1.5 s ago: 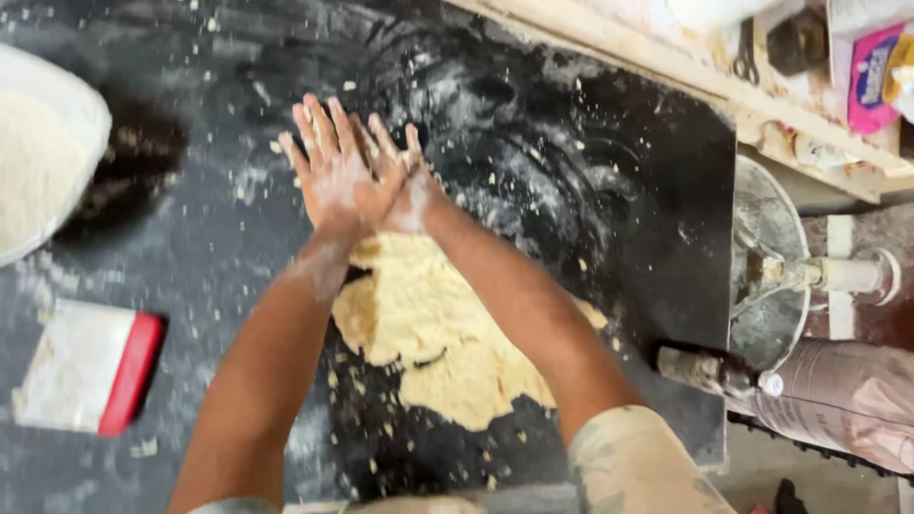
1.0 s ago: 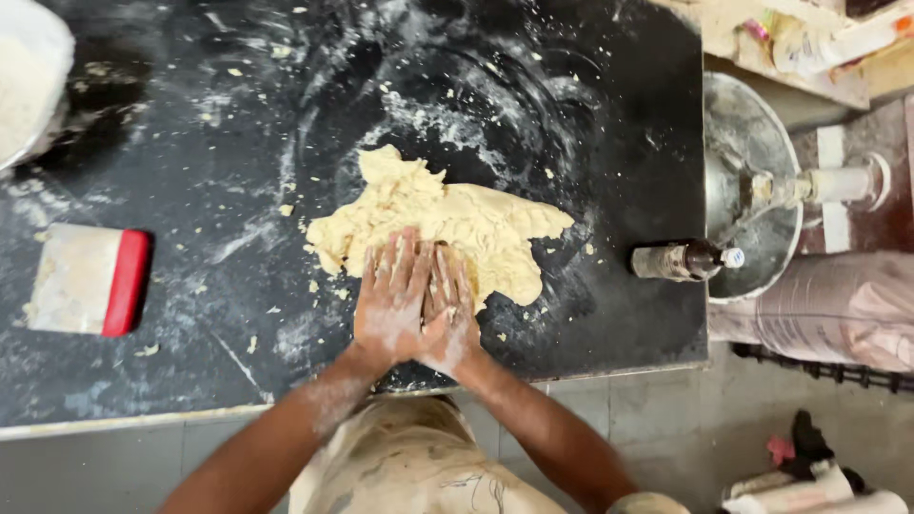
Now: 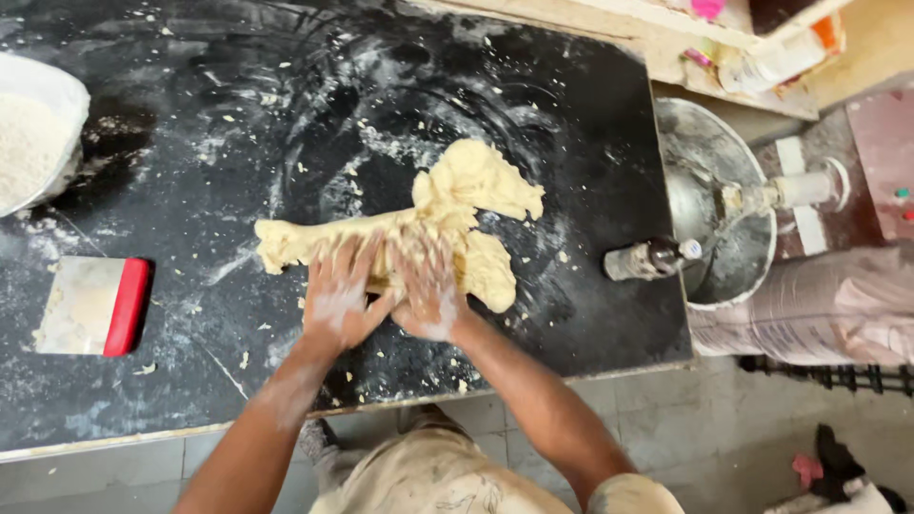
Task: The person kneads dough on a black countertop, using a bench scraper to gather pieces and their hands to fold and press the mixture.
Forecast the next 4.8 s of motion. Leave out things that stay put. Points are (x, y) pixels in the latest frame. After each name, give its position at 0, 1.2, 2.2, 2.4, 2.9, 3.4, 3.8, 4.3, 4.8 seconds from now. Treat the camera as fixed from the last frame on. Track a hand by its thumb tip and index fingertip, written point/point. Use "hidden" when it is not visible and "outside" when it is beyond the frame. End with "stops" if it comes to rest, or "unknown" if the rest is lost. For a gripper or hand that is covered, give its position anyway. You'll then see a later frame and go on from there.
large pale yellow dough piece: (388, 257) (414, 256) (377, 257) (356, 258) (343, 247) (357, 237) (346, 268) (363, 251) (357, 254)
left hand: (398, 292)/(377, 232) (420, 292)/(405, 209) (356, 273)/(343, 215) (351, 272)/(322, 225) (344, 185)/(328, 163) (350, 122)/(310, 87) (367, 295)/(332, 224) (375, 195)/(350, 177) (342, 216)/(324, 207)
right hand: (390, 303)/(387, 245) (449, 235)/(446, 186) (419, 267)/(451, 233) (382, 230)/(401, 201) (342, 211)/(357, 159) (327, 146)/(333, 89) (355, 288)/(356, 229) (378, 225)/(370, 185) (361, 218)/(351, 204)

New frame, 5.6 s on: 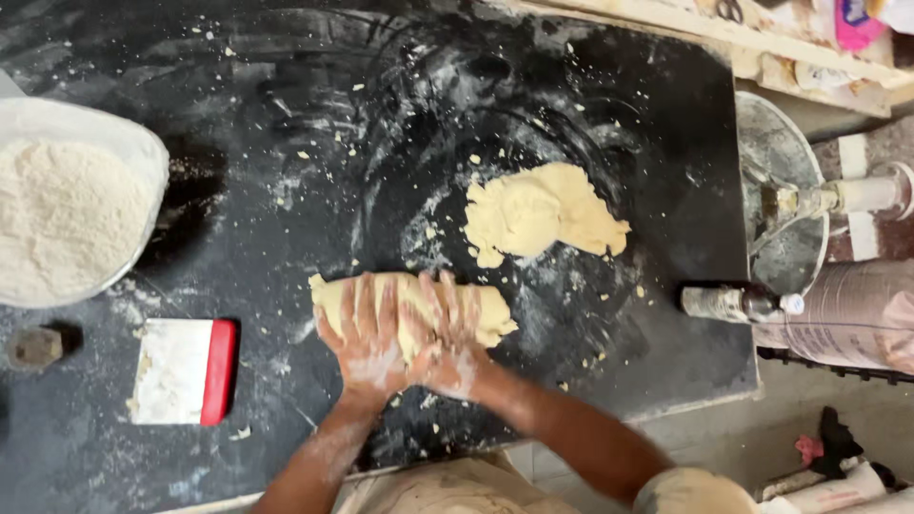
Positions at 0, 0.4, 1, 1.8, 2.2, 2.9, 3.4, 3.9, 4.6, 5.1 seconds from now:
large pale yellow dough piece: (411, 308) (376, 205) (396, 299) (365, 217) (387, 318) (405, 343) (399, 302) (401, 301) (394, 299) (412, 335)
left hand: (437, 337)/(388, 284) (407, 169)/(349, 144) (297, 269)/(294, 252) (381, 187)/(331, 173) (381, 394)/(355, 354) (386, 293)/(352, 243) (390, 129)/(330, 87) (459, 357)/(399, 275) (433, 277)/(388, 220) (419, 323)/(393, 272)
right hand: (400, 367)/(401, 305) (395, 206)/(395, 149) (477, 245)/(472, 226) (376, 232)/(379, 162) (449, 367)/(439, 337) (370, 285)/(370, 231) (363, 156)/(364, 88) (411, 347)/(415, 278) (418, 280)/(410, 218) (410, 332)/(420, 264)

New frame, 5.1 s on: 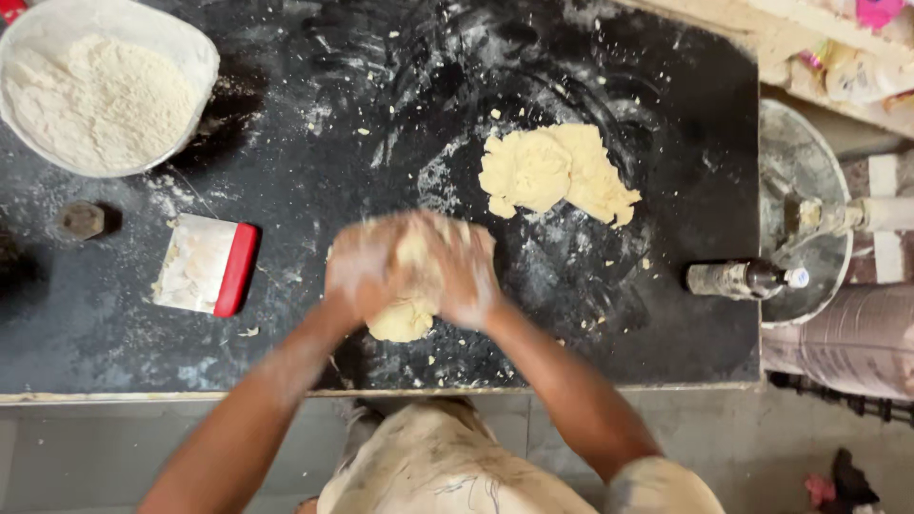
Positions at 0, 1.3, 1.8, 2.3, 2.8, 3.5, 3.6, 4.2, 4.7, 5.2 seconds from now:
large pale yellow dough piece: (408, 278) (426, 232) (402, 271) (406, 248) (413, 253) (400, 232) (409, 227) (409, 271) (393, 159) (414, 244)
left hand: (417, 266)/(399, 221) (372, 222)/(359, 213) (380, 238)/(353, 228) (411, 75)/(381, 29) (453, 298)/(410, 218) (430, 156)/(390, 124) (402, 144)/(385, 134) (445, 321)/(418, 257) (422, 111)/(376, 86) (288, 200)/(297, 203)
right hand: (407, 274)/(424, 214) (517, 260)/(522, 247) (389, 213)/(399, 167) (382, 110)/(386, 55) (415, 290)/(426, 220) (429, 219)/(419, 155) (426, 190)/(426, 142) (388, 341)/(409, 270) (403, 180)/(419, 108) (541, 292)/(531, 258)

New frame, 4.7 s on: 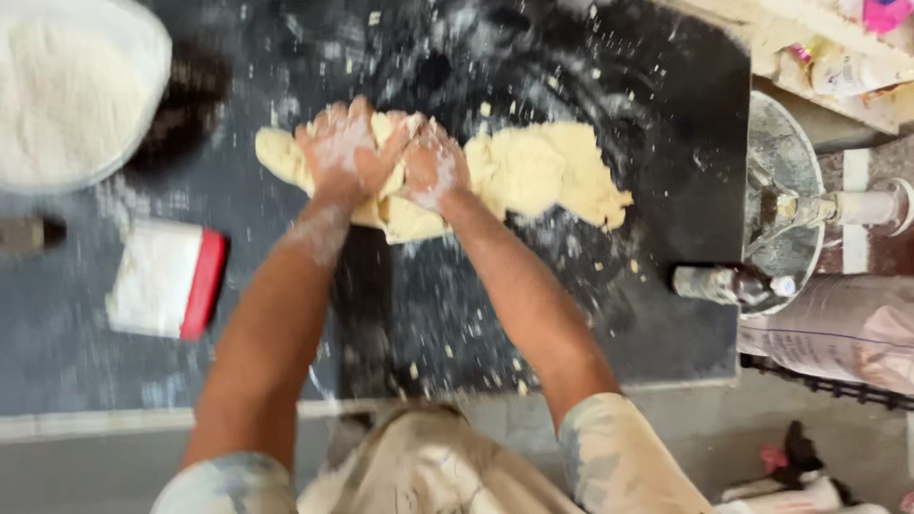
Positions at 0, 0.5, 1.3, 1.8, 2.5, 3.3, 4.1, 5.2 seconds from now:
large pale yellow dough piece: (378, 178) (406, 281) (409, 287) (406, 285) (392, 264) (411, 310) (405, 297) (355, 152)
left hand: (409, 130)/(358, 100) (266, 239)/(276, 240) (417, 147)/(400, 89) (448, 329)/(396, 242) (438, 219)/(408, 164) (446, 356)/(403, 293) (414, 383)/(388, 323) (373, 155)/(331, 71)
right hand: (389, 199)/(405, 121) (539, 324)/(528, 286) (385, 173)/(379, 108) (401, 318)/(405, 259) (406, 246)/(412, 184) (397, 359)/(413, 317) (429, 375)/(422, 332) (353, 171)/(368, 106)

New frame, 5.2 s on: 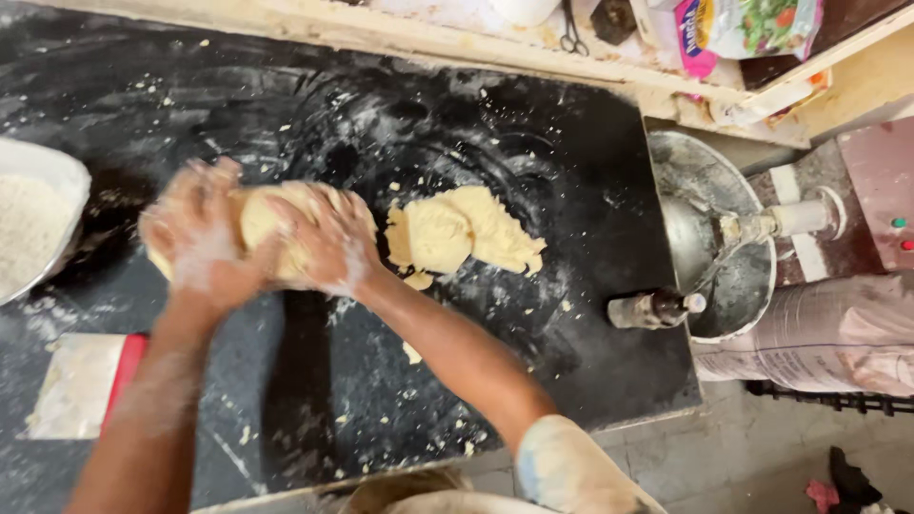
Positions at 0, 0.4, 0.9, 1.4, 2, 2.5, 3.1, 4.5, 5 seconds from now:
large pale yellow dough piece: (260, 236) (276, 201) stops
smaller pale yellow dough piece: (463, 231) (463, 231) (452, 285) (443, 322) (420, 340) (401, 343) (401, 346) (410, 302) (424, 323)
left hand: (278, 235)/(228, 171) (300, 374)/(291, 344) (386, 286)/(378, 263) (430, 336)/(424, 301) (452, 240)/(436, 185) (437, 271)/(400, 232) (441, 274)/(415, 216) (465, 218)/(444, 180) (398, 259)/(395, 224)
right hand: (270, 252)/(268, 194) (396, 166)/(401, 135) (381, 318)/(385, 278) (463, 281)/(476, 257) (412, 235)/(420, 190) (392, 290)/(407, 242) (403, 281)/(402, 229) (437, 245)/(448, 205) (470, 278)/(484, 248)

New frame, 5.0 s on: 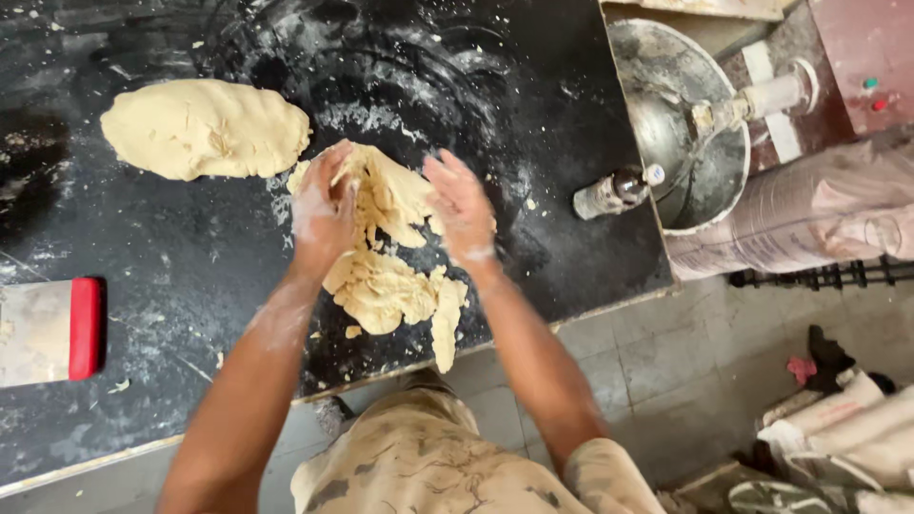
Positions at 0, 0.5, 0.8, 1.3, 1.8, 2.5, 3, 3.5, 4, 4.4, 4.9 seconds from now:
smaller pale yellow dough piece: (383, 243) (389, 216) (392, 223) (385, 228) (370, 262) (376, 298) (386, 210) (375, 251) (347, 310) (325, 240) (331, 285)
left hand: (350, 183)/(342, 146) (365, 192)/(337, 162) (384, 173)/(375, 149) (349, 149)/(335, 122) (351, 212)/(341, 189) (386, 317)/(353, 272) (389, 140)/(361, 128) (271, 240)/(269, 230) (347, 343)/(314, 282) (332, 204)/(298, 196) (343, 347)/(305, 304)
right hand: (432, 199)/(442, 166) (475, 189)/(465, 170) (491, 191)/(466, 183) (351, 218)/(361, 178) (376, 223)/(377, 195) (376, 376)/(386, 302) (402, 187)/(400, 144) (477, 201)/(465, 191) (349, 369)/(363, 292) (344, 251)/(342, 197) (379, 333)/(361, 308)

